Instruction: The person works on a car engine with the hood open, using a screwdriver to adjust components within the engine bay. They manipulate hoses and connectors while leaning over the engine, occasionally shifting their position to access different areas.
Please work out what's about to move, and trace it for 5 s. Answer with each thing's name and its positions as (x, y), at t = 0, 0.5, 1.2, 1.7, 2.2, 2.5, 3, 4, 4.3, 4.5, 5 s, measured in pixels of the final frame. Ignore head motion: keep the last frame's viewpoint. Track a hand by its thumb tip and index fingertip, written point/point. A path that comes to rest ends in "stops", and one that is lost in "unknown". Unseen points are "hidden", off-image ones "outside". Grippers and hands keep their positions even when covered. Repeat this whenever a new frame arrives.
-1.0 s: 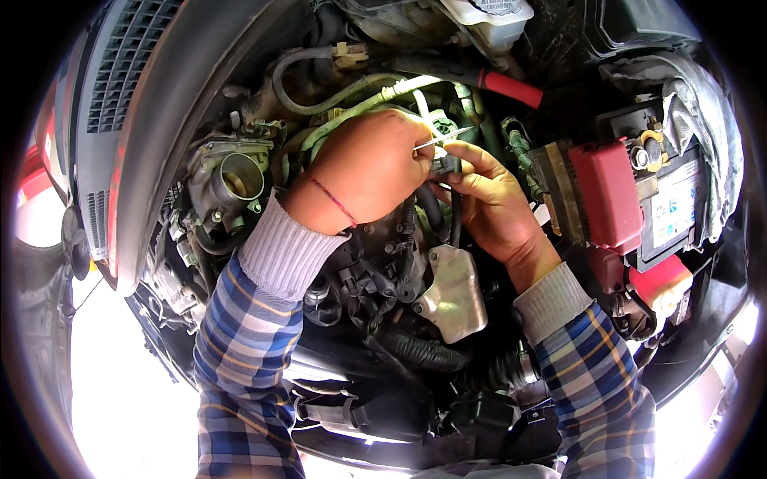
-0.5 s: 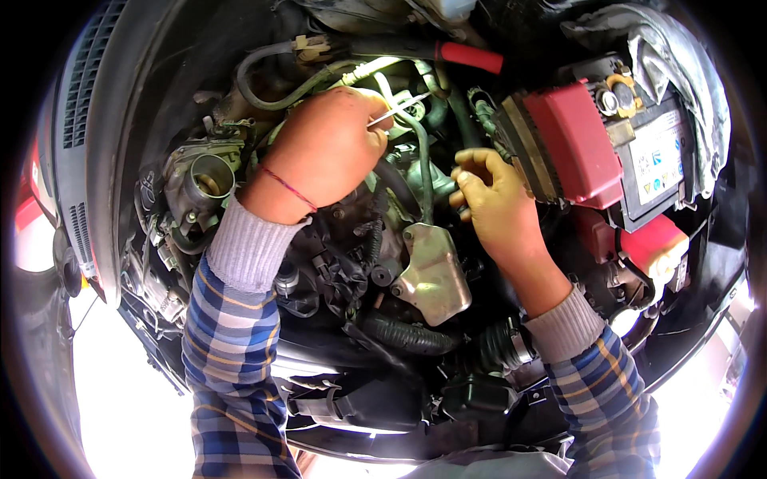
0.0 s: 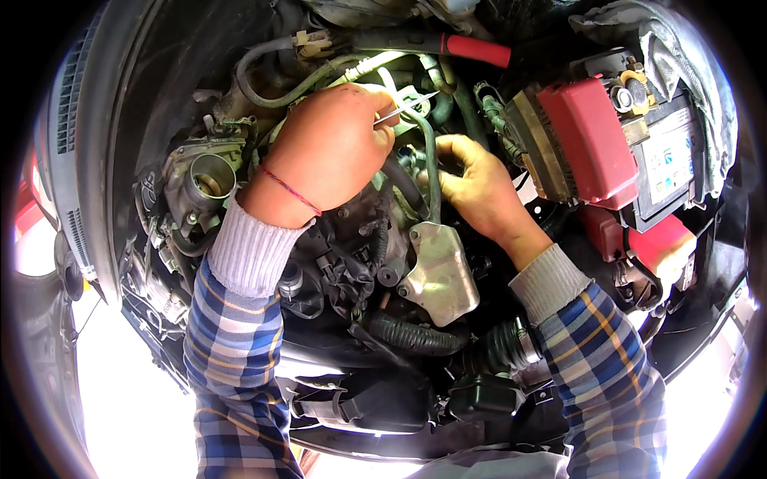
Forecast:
thin metal screwdriver: (403, 109) (399, 116) (396, 114) (406, 135) (410, 127) (412, 128) (404, 132) (411, 194) (413, 214) (386, 234) (371, 248)
left hand: (384, 127)/(384, 117) (383, 129)/(383, 120) (379, 129)/(374, 124) (371, 155)/(373, 142) (376, 145)/(375, 134) (377, 144)/(375, 131) (374, 141)/(377, 127) (385, 155)/(404, 142) (361, 173)/(392, 151) (372, 134)/(385, 117) (395, 175)/(388, 161)
right hand: (421, 180)/(427, 155) (423, 188)/(430, 162) (425, 191)/(432, 162) (432, 192)/(435, 161) (420, 180)/(421, 150) (426, 172)/(419, 149) (431, 155)/(420, 132) (584, 299)/(569, 262) (398, 254)/(405, 173) (394, 281)/(387, 212) (382, 283)/(380, 212)

